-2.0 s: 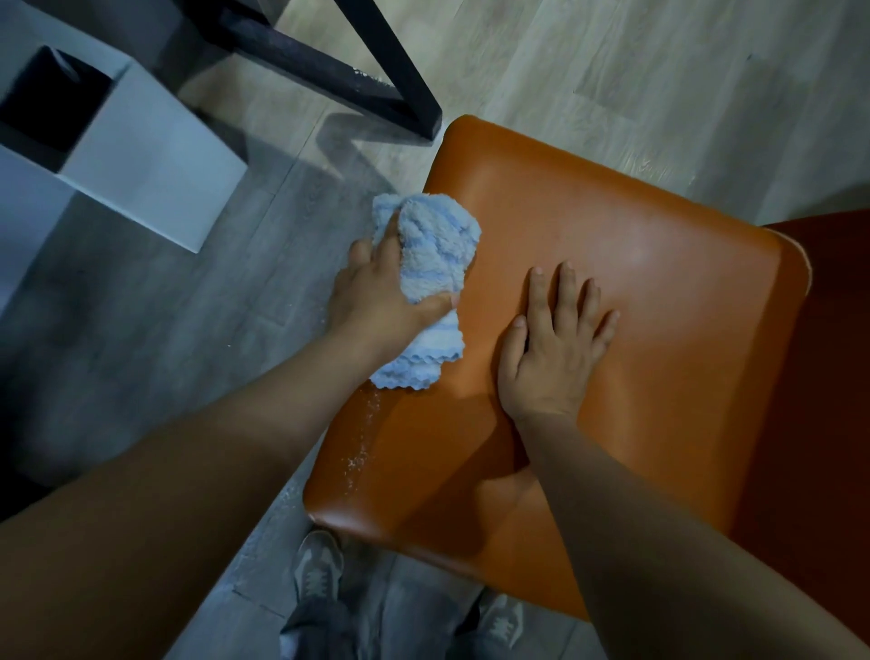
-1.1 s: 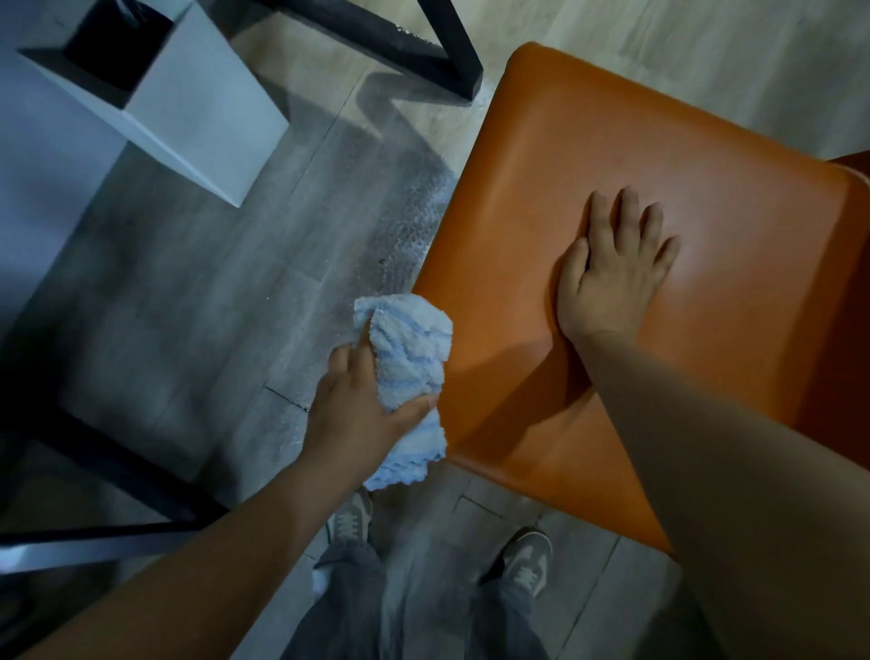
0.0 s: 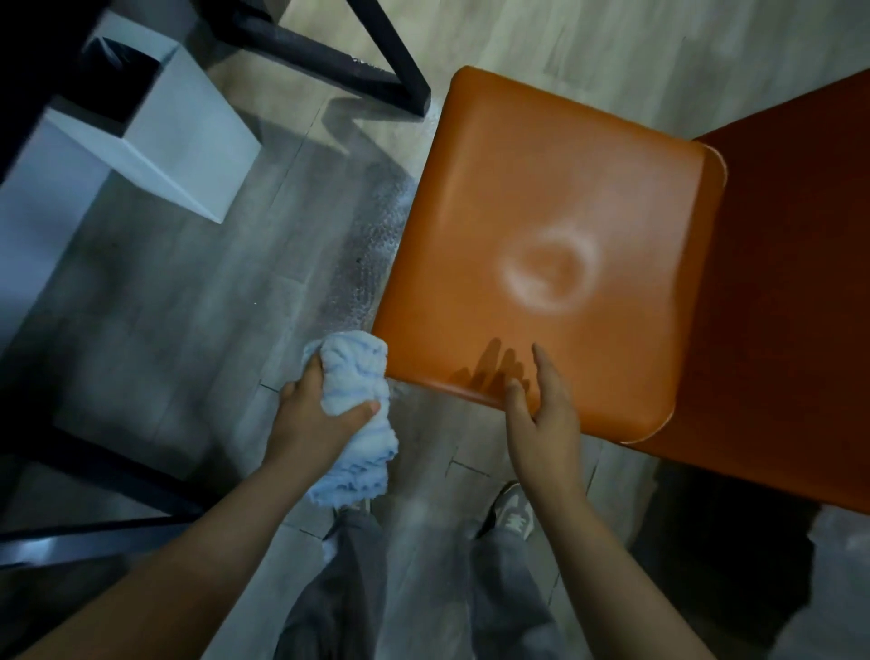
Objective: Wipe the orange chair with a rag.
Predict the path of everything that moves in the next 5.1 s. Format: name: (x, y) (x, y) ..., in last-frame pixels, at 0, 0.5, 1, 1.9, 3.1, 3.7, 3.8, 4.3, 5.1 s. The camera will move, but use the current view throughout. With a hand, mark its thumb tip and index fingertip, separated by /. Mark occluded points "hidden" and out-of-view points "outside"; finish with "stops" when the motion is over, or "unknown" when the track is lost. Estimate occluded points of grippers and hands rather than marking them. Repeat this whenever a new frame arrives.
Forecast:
blue and white striped rag: (353, 415) (469, 414) (360, 436) outside outside (635, 502) (634, 503) (760, 553) outside
left hand: (381, 400)/(327, 351) (483, 437)/(461, 347) (383, 439)/(338, 365) outside/(807, 625) (705, 485)/(697, 449) (628, 463)/(633, 436) (635, 464)/(641, 437) (693, 486)/(697, 453) (785, 523)/(748, 487)
right hand: (513, 376)/(538, 340) (575, 501)/(594, 468) (548, 481)/(570, 452) outside/(834, 645) outside (627, 508)/(649, 486) (627, 511)/(646, 486) (779, 550)/(795, 542) outside

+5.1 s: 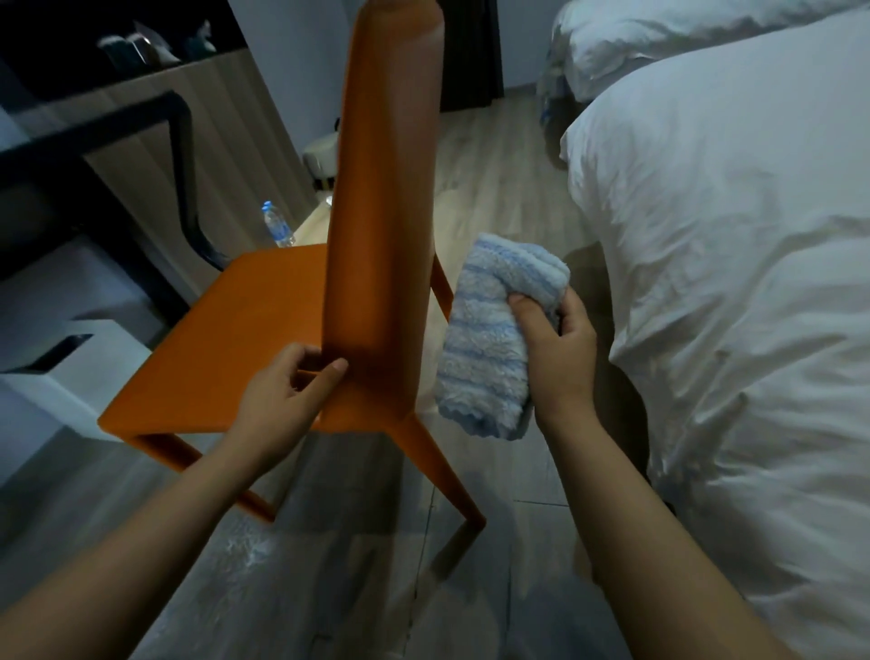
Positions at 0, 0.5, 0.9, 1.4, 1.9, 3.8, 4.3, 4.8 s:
blue and white striped rag: (495, 333) (474, 264) (439, 170) (415, 233) (414, 363) (434, 253) (439, 342) (474, 145)
left hand: (343, 355)/(338, 356) (368, 352)/(344, 356) (366, 338)/(347, 347) stops
right hand: (517, 288)/(523, 273) (502, 220)/(498, 217) (460, 113)/(455, 126) (422, 178)/(424, 205) (422, 322)/(431, 324) (439, 214)/(444, 223) (437, 306)/(439, 315) (497, 90)/(487, 112)

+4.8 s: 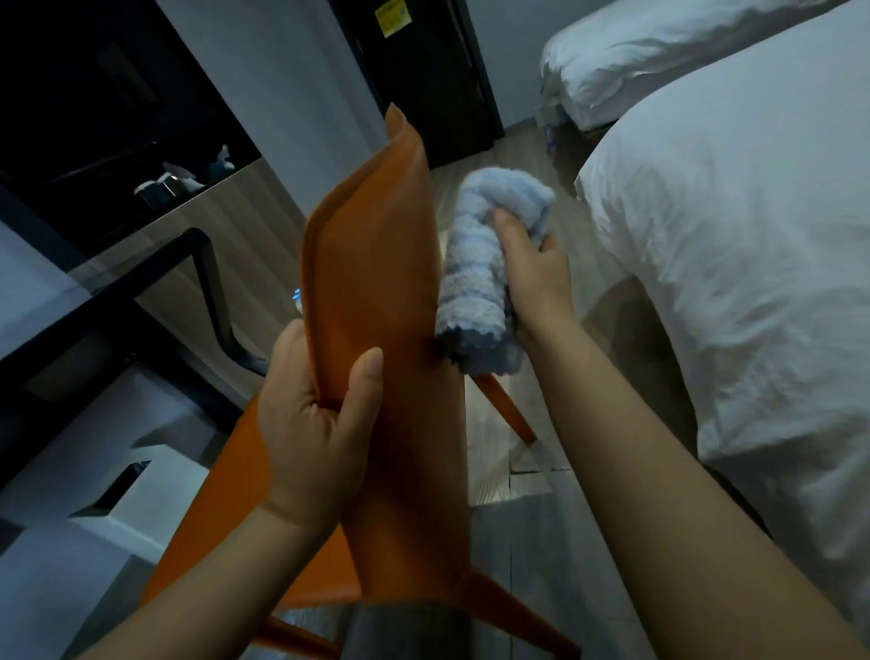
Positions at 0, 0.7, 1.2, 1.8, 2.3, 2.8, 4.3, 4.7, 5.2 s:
blue and white striped rag: (483, 268) (459, 286) (472, 405) (516, 435) (533, 450) (439, 237) hidden hidden outside
left hand: (376, 350)/(371, 334) (380, 347)/(374, 304) (377, 341)/(376, 302) (373, 340)/(372, 347) (317, 398)/(323, 324) (141, 238)/(179, 204) unknown
right hand: (497, 208)/(490, 230) (462, 230)/(459, 256) (468, 362)/(476, 369) (522, 378)/(518, 406) (520, 364)/(524, 388) (422, 84)/(449, 105) unknown

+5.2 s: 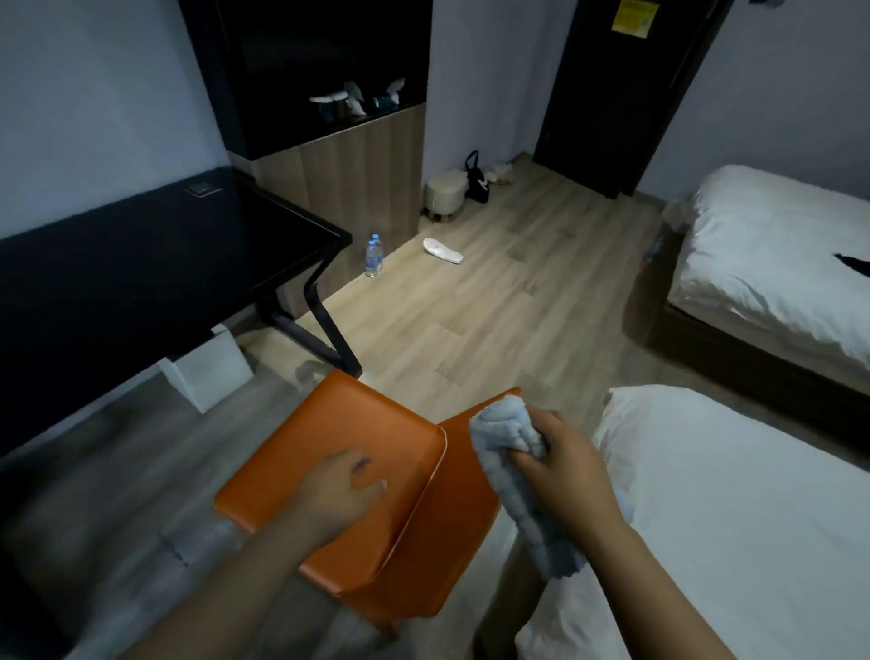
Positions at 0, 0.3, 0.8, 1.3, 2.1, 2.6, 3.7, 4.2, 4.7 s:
blue and white striped rag: (517, 476) (440, 416) (395, 351) (402, 400) (453, 373) (535, 381) (481, 325) (474, 369) (469, 407)
left hand: (386, 473)/(370, 446) (324, 429)/(304, 413) (339, 408)/(320, 418) (366, 488)/(346, 503) (468, 408)/(451, 442) (547, 384)/(530, 406) (526, 349)/(526, 348) (515, 443)/(512, 445) (489, 449)/(484, 457)
right hand: (507, 443)/(509, 412) (425, 384)/(419, 356) (372, 336)/(353, 321) (369, 399)/(347, 395) (429, 386)/(413, 389) (517, 393)/(511, 402) (482, 327)/(465, 333) unknown

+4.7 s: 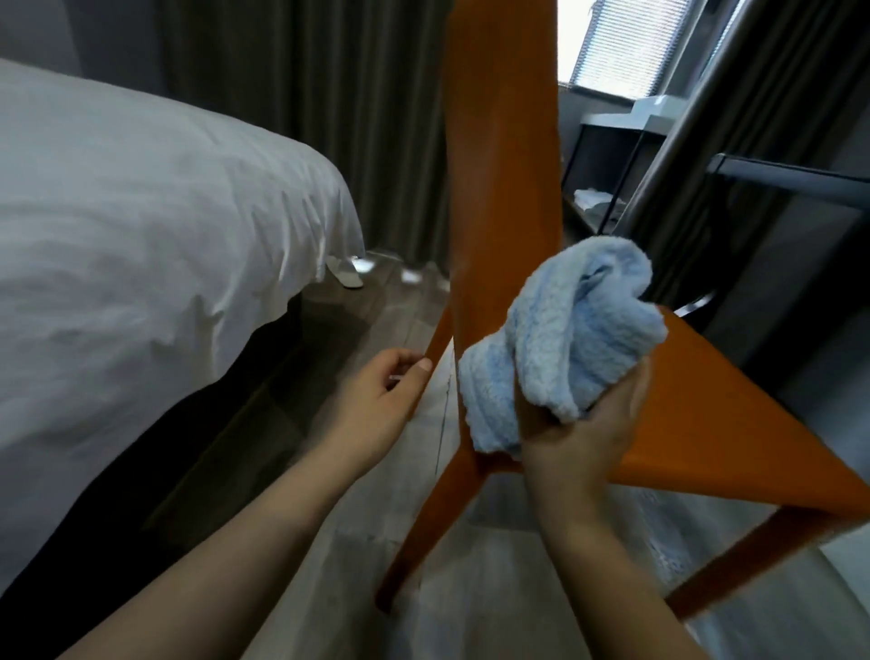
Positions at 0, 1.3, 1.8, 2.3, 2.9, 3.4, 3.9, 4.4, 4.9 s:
blue and white striped rag: (557, 343) (604, 473) (731, 489) (830, 508) (766, 602) (630, 612) (473, 507) (401, 169) (485, 166)
left hand: (426, 358)/(429, 349) (517, 497)/(480, 441) (587, 540)/(578, 490) (653, 556)/(641, 523) (656, 573)/(634, 533) (651, 570)/(622, 490) (480, 418)/(454, 379) (392, 76)/(338, 41) (501, 89)/(424, 51)
right hand: (517, 365)/(613, 319) (594, 473)/(641, 438) (730, 492)/(770, 475) (834, 506)/outside (769, 576)/(791, 580) (659, 586)/(635, 542) (617, 425)/(603, 390) (575, 258)/(565, 232) (585, 253)/(567, 228)

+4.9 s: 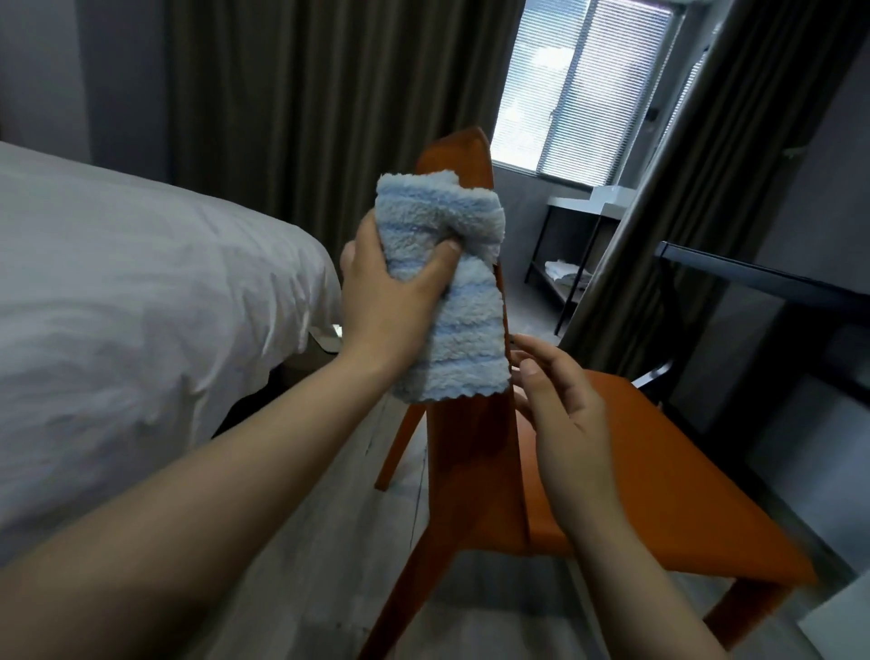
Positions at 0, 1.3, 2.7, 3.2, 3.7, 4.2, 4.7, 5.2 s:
blue and white striped rag: (446, 286) (409, 564) (427, 257) (415, 377) (413, 481) (389, 418) (398, 243) (423, 249)
left hand: (455, 236)/(398, 200) (423, 512)/(399, 491) (430, 198)/(393, 192) (420, 326)/(402, 331) (415, 436)/(408, 441) (395, 367)/(373, 361) (382, 165)/(360, 178) (414, 190)/(383, 196)
right hand: (526, 358)/(513, 336) (514, 462)/(509, 438) (491, 288)/(506, 252) (492, 348)/(490, 330) (496, 353)/(490, 340) (493, 348)/(482, 333) (484, 165)/(496, 131) (488, 169)/(497, 140)

